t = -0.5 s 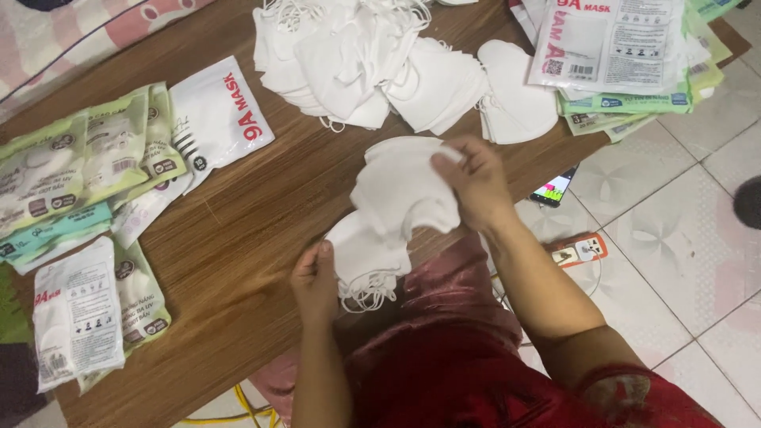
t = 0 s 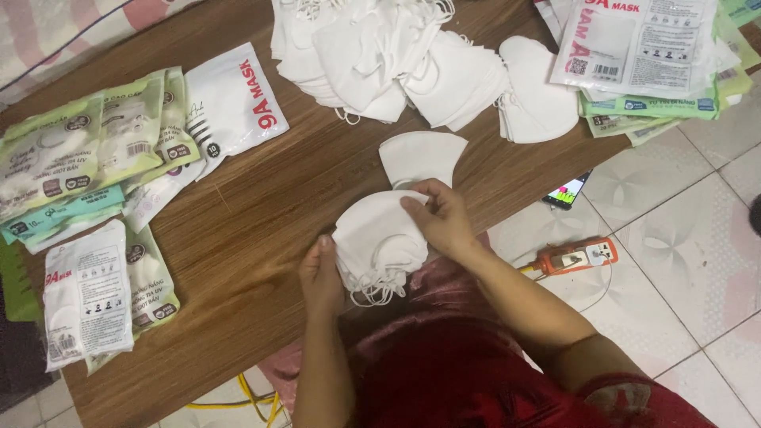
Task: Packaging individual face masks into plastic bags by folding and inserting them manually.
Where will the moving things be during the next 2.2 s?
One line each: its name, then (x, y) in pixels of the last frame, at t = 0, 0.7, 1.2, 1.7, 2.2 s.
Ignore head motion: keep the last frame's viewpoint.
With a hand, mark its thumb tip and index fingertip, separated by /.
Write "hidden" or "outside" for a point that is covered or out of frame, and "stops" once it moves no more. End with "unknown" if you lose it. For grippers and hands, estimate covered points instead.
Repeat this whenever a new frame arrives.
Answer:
white folded face mask: (383, 228) (401, 213) (422, 159) hidden hidden
white folded face mask: hidden hidden (381, 236) (411, 155) (414, 154)
left hand: (322, 241)/(339, 237) (333, 240)/(339, 236) (340, 243)/(342, 238) (335, 237)/(334, 233) (334, 238)/(333, 233)
right hand: (405, 199)/(408, 191) (426, 185)/(426, 181) (399, 210)/(398, 206) (431, 157)/(442, 121) (434, 158)/(450, 128)

